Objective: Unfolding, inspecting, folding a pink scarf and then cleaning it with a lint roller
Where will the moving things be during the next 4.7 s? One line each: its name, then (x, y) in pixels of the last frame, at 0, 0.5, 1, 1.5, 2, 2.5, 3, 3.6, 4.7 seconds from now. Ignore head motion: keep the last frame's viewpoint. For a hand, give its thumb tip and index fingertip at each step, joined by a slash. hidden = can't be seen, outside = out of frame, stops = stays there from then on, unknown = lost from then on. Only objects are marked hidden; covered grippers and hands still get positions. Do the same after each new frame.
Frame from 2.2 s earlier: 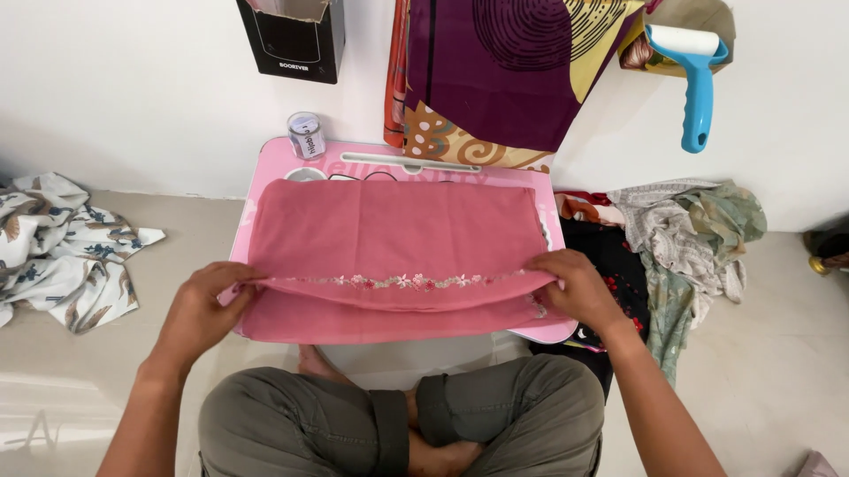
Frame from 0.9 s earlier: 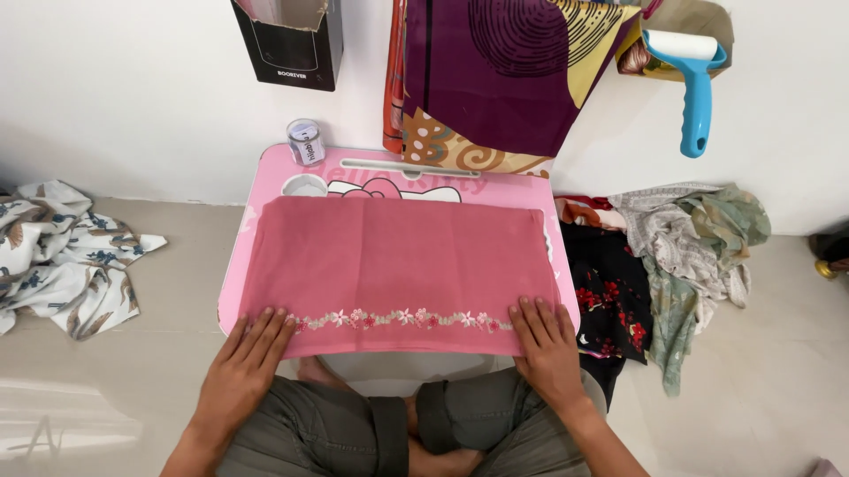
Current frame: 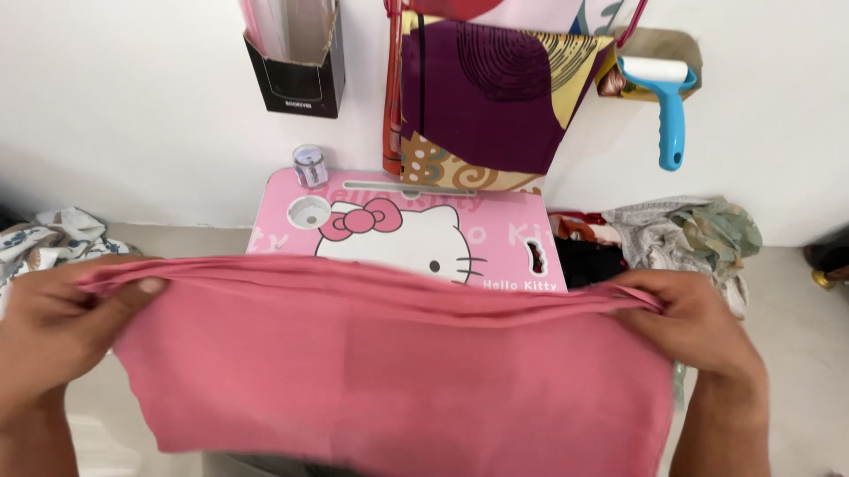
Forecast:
pink embroidered scarf: (395, 364) (399, 321) (398, 282) (405, 263) (407, 278) (408, 284) (405, 283) (406, 283) (397, 271)
left hand: (151, 281)/(162, 259) (116, 329)/(154, 304) (189, 206)/(193, 183) (256, 335)/(276, 313) (274, 293)/(282, 273) (293, 209)/(276, 214) (281, 200)/(278, 212) (282, 204)/(269, 195) (334, 234)/(311, 209)
right hand: (623, 314)/(597, 291) (685, 347)/(666, 324) (605, 222)/(593, 217) (540, 324)/(530, 313) (545, 258)/(546, 252) (536, 223)/(540, 228) (544, 203)/(536, 206) (529, 230)/(526, 214) (475, 236)/(492, 211)

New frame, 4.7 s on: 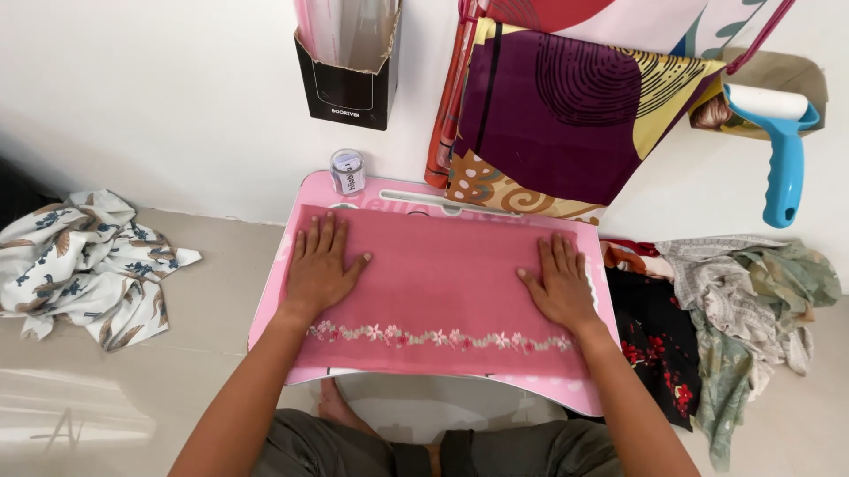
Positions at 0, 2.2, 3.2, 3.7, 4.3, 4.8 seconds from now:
blue lint roller: (781, 136) (816, 133) (546, 241) (484, 246) (436, 270) (395, 311)
left hand: (368, 256)/(345, 226) (474, 396)/(457, 363) (534, 447)/(554, 380) (512, 438)/(523, 375) (462, 425)/(462, 360) (431, 404)/(417, 353)
right hand: (520, 271)/(541, 242) (819, 189)/outside (559, 274)/(560, 246) (496, 271)/(489, 249) (445, 305)/(442, 274) (401, 344)/(399, 310)

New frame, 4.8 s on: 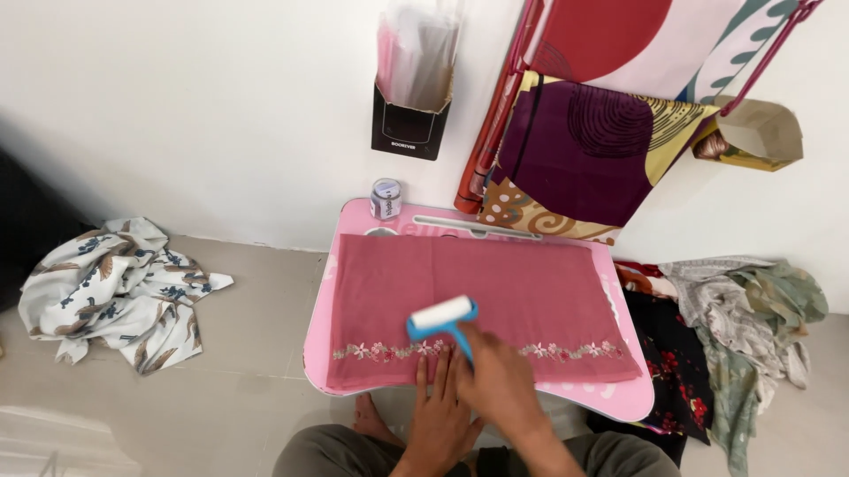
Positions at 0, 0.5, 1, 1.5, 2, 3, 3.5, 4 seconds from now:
blue lint roller: (450, 325) (414, 261) (360, 248) (366, 307) (434, 301) (556, 311) (499, 327) (578, 352)
left hand: (484, 412)/(473, 363) (478, 415)/(446, 360) (452, 425)/(414, 355) (398, 427)/(346, 369) (398, 395)/(341, 352) (395, 372)/(354, 336) (386, 376)/(357, 339) (375, 379)/(353, 342)
right hand: (464, 351)/(462, 321) (426, 282)/(421, 267) (377, 268)/(371, 244) (407, 316)/(385, 292) (472, 317)/(450, 289) (601, 326)/(581, 301) (542, 344)/(524, 317) (622, 370)/(603, 347)

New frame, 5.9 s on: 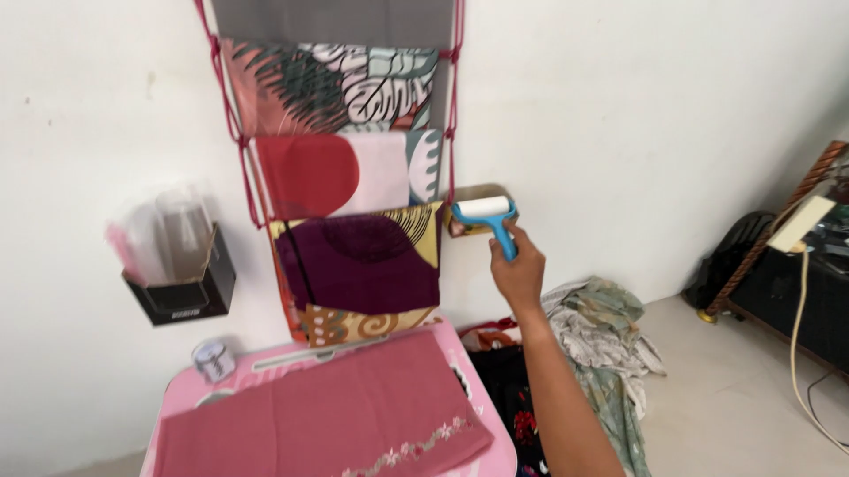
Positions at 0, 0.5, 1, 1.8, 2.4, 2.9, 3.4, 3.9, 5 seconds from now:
pink embroidered scarf: (316, 417) (316, 417) outside (316, 474) (314, 441) (309, 444) (303, 464) (303, 469) (384, 432)
blue lint roller: (494, 221) (488, 241) stops
right hand: (493, 243)/(504, 224) (420, 425)/(421, 377) outside (432, 354)/(437, 333) (402, 386)/(405, 360) outside outside outside (429, 415)/(423, 381)

